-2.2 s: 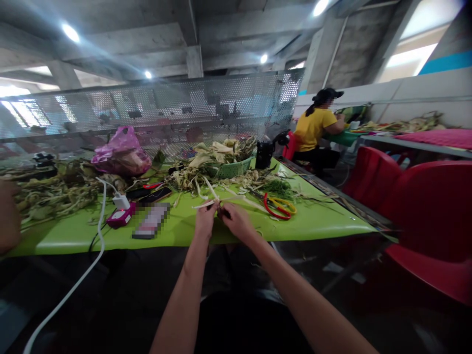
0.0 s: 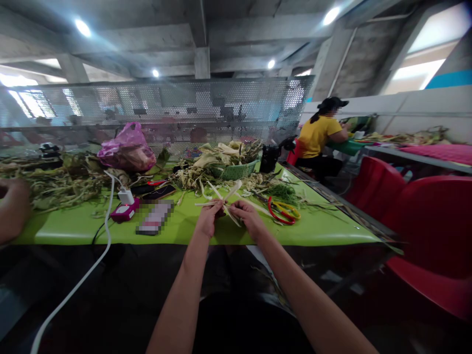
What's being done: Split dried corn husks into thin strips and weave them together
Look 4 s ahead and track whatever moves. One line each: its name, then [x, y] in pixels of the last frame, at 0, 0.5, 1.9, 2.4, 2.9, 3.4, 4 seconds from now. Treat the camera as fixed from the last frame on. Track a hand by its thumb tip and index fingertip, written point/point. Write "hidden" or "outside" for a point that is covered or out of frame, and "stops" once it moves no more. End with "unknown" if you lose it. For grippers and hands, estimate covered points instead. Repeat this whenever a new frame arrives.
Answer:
woven bunch of pale corn husk strips: [223, 203] [221, 202] [229, 205] [226, 203] [228, 204] [232, 204] [234, 206]
left hand: [223, 202]/[225, 202] [222, 201]/[219, 202] [231, 205]/[228, 206] [227, 203]/[224, 203] [231, 205]/[228, 205] [208, 195]/[219, 206] [232, 206]/[232, 205]

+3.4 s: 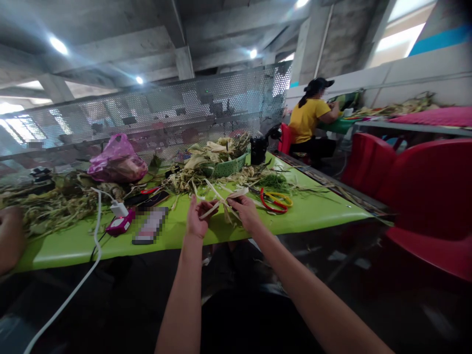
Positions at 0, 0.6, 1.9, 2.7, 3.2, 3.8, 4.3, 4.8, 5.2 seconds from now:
woven bunch of pale corn husk strips: [222, 202] [224, 203] [224, 204] [222, 205] [226, 205] [219, 203] [227, 207] [214, 200] [212, 199]
left hand: [197, 196]/[209, 206] [221, 204]/[222, 203] [225, 210]/[224, 208] [221, 202]/[221, 207] [228, 207]/[228, 206] [220, 202]/[219, 203] [230, 210]/[231, 205] [215, 200]/[215, 201] [213, 198]/[214, 197]

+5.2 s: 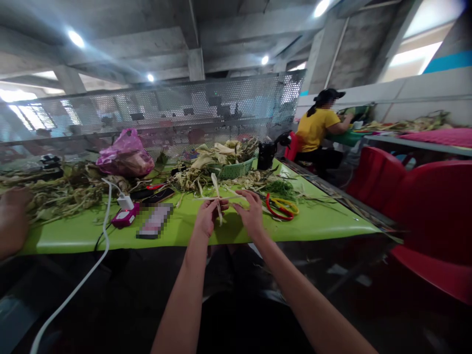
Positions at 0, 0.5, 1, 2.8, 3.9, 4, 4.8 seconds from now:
woven bunch of pale corn husk strips: [219, 200] [218, 201] [227, 202] [226, 203] [228, 204] stops
left hand: [220, 199]/[220, 198] [220, 198]/[222, 198] [228, 203]/[227, 202] [228, 203]/[226, 204] [231, 211]/[235, 211] [232, 211]/[235, 212] [232, 208]/[232, 208]
right hand: [234, 203]/[235, 195] [224, 216]/[215, 209] [234, 203]/[233, 203] [239, 200]/[236, 201] [231, 205]/[232, 204] [232, 204]/[235, 201] [233, 204]/[235, 204]

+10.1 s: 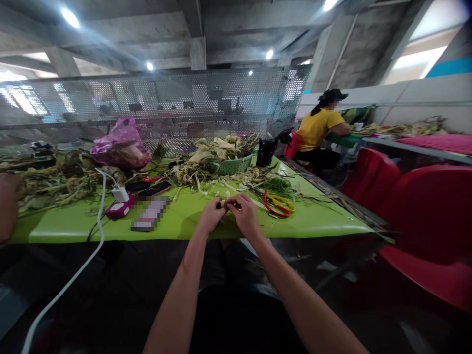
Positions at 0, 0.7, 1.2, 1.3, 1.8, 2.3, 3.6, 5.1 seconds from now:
left hand: [228, 207]/[226, 207] [231, 207]/[226, 205] [230, 206]/[225, 203] [230, 208]/[227, 204] [233, 209]/[227, 208] [229, 200]/[227, 199] [221, 195]/[221, 193] [223, 198]/[222, 192]
right hand: [230, 204]/[227, 203] [229, 204]/[227, 200] [231, 203]/[229, 203] [230, 204]/[229, 203] [235, 198]/[235, 200] [233, 199]/[231, 192] [224, 204]/[222, 200] [223, 207]/[222, 207]

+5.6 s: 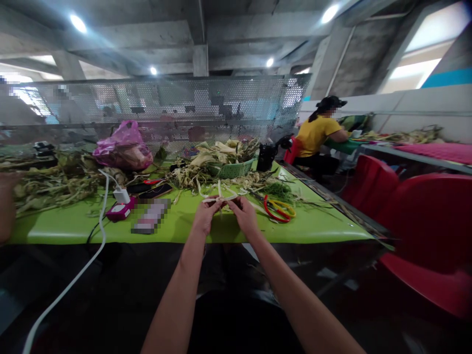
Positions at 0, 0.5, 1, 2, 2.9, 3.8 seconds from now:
woven bunch of pale corn husk strips: [221, 200] [225, 200] [231, 205] [236, 214] [234, 207] [226, 204]
left hand: [223, 201]/[220, 197] [225, 202]/[224, 201] [233, 207]/[235, 210] [240, 218]/[241, 223] [234, 208]/[237, 211] [225, 201]/[225, 205]
right hand: [230, 202]/[230, 203] [235, 200]/[236, 205] [235, 201]/[235, 203] [238, 201]/[239, 201] [237, 200]/[238, 203] [231, 204]/[234, 204]

